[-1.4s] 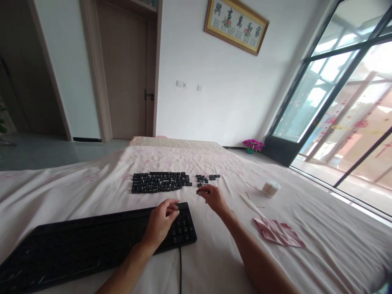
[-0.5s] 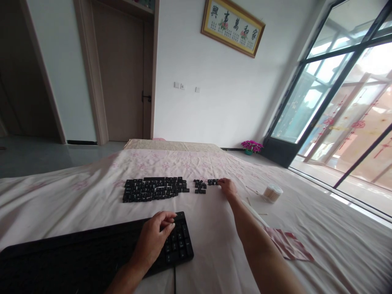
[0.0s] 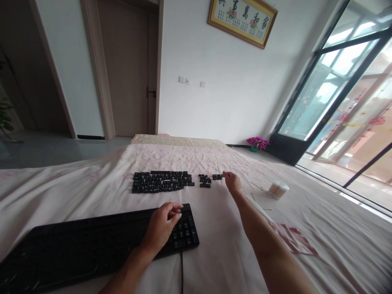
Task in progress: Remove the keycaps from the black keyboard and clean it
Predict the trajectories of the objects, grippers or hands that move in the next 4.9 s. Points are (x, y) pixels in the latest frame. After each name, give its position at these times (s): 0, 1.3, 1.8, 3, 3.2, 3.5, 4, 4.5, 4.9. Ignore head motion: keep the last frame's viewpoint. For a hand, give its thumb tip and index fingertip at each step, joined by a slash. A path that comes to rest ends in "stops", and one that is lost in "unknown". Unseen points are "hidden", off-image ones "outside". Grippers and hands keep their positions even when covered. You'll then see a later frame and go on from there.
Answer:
wire keycap puller: hidden (193, 211) (196, 209) (186, 217) (195, 209) (189, 212) (192, 210) (189, 213) (192, 211)
left hand: (179, 214)/(182, 208) (180, 220)/(186, 218) (182, 220)/(186, 221) (181, 221)/(185, 221) (180, 222)/(186, 220) (180, 221)/(185, 221) (192, 218)/(188, 222) (189, 216)/(188, 217) (186, 219)/(190, 215)
right hand: (224, 172)/(222, 175) (190, 214)/(188, 218) (190, 214)/(187, 219) (185, 219)/(184, 225) (189, 214)/(186, 222) (186, 215)/(184, 222) (190, 213)/(189, 221) (188, 213)/(183, 218) (196, 208)/(188, 206)

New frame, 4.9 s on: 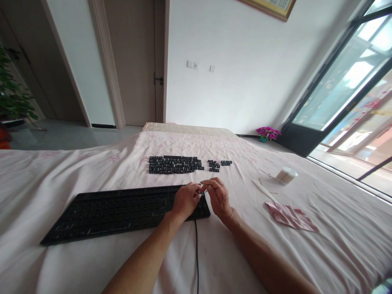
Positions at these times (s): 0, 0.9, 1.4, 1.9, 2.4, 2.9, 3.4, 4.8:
wire keycap puller: (205, 188) (207, 192) (208, 189) (224, 178) (225, 177) (227, 177) (228, 176) (191, 195)
long black keycap: hidden (202, 191) (204, 192) (217, 176) (234, 166) stops
left hand: (199, 195)/(202, 193) (200, 191)/(204, 187) (199, 191)/(204, 184) (198, 190)/(202, 187) (199, 191)/(204, 192) (199, 191)/(205, 193) (197, 185)/(201, 185) (187, 194)/(188, 197)
right hand: (209, 186)/(202, 184) (204, 194)/(205, 192) (208, 195)/(205, 191) (220, 179)/(220, 177) (237, 168)/(238, 168) (236, 164)/(237, 166) (230, 163)/(220, 172) (186, 199)/(181, 201)

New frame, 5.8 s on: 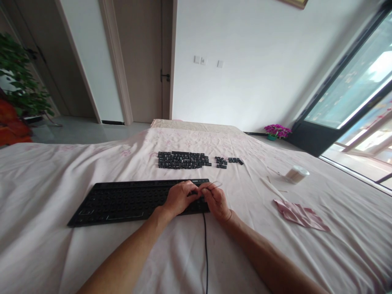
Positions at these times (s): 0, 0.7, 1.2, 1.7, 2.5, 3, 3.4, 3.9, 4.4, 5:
wire keycap puller: (212, 187) (210, 182) (200, 184) hidden hidden (239, 164) (222, 181) (211, 180) (208, 183) (212, 192)
small black keycap: hidden (200, 182) (195, 185) (215, 173) (233, 163) (237, 160) (231, 162) stops
left hand: (200, 195)/(199, 195) (192, 190)/(195, 177) (196, 188)/(193, 174) (194, 190)/(197, 180) (195, 190)/(199, 185) (194, 190)/(199, 186) (195, 192)/(201, 188) (194, 192)/(200, 189) (199, 195)/(200, 197) (204, 194)/(203, 195)
right hand: (204, 188)/(200, 192) (206, 184)/(204, 185) (200, 189)/(196, 187) unknown

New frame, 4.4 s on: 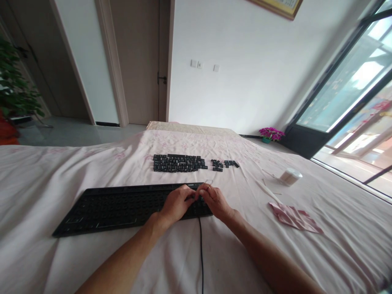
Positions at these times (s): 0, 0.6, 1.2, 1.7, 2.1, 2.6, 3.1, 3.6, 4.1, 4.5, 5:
wire keycap puller: (204, 187) (208, 197) (207, 196) (199, 186) (198, 188) hidden hidden hidden (222, 184) (209, 191) (207, 192)
small black keycap: hidden hidden hidden (194, 186) (194, 188) (232, 168) (234, 166) (235, 164) (231, 166) stops
left hand: (195, 199)/(196, 201) (200, 198)/(199, 199) (197, 195)/(197, 193) (192, 191)/(191, 184) (194, 190)/(190, 183) (193, 191)/(192, 182) (193, 192)/(193, 183) (192, 192)/(193, 184) (193, 197)/(198, 189) (193, 199)/(200, 192) (196, 200)/(201, 196)
right hand: (200, 190)/(198, 198) (204, 196)/(200, 202) (203, 196)/(197, 197) (202, 186)/(198, 186) (198, 192)/(196, 189) (234, 169)/(233, 169) (234, 167)/(234, 166) (235, 164)/(236, 165) (221, 174)/(215, 179) (209, 190)/(207, 192) (205, 194)/(203, 196)

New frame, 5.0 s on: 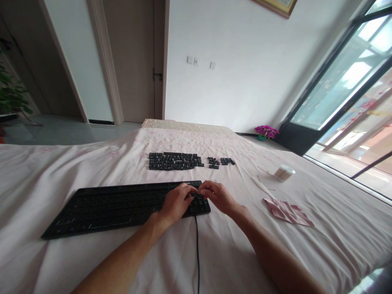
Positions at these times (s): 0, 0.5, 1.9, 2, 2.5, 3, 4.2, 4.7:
small black keycap: hidden hidden hidden hidden (194, 186) (227, 167) (233, 161) (229, 163)
left hand: (192, 197)/(197, 193) (200, 197)/(200, 197) (197, 191)/(198, 185) (196, 191)/(197, 185) (196, 188)/(191, 177) (195, 189)/(193, 178) (195, 186)/(194, 180) (186, 186)/(189, 186)
right hand: (201, 191)/(199, 194) (202, 191)/(200, 197) (203, 192)/(196, 192) (202, 194)/(194, 192) (199, 186)/(197, 185) (229, 167)/(228, 167) (235, 157)/(232, 161) (212, 175)/(203, 179)

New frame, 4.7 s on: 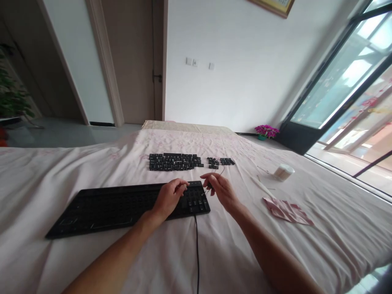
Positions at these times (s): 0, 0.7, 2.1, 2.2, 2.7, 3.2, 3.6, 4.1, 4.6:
wire keycap puller: (206, 185) (196, 189) (199, 196) (207, 198) (192, 190) (228, 172) (227, 172) (225, 173) (223, 173)
small black keycap: hidden hidden hidden hidden (186, 194) (220, 170) (227, 166) (226, 166) hidden
left hand: (185, 186)/(188, 186) (180, 194)/(186, 193) (190, 200)/(191, 198) (188, 200)/(191, 192) (185, 197)/(185, 178) (185, 197)/(187, 180) (186, 197)/(189, 184) stops
right hand: (210, 175)/(202, 179) (191, 192)/(188, 201) (196, 194)/(189, 198) (197, 194)/(190, 194) (191, 196)/(190, 194) (223, 171)/(221, 170) (229, 166)/(228, 166) (227, 166)/(227, 166) (224, 163)/(217, 170)

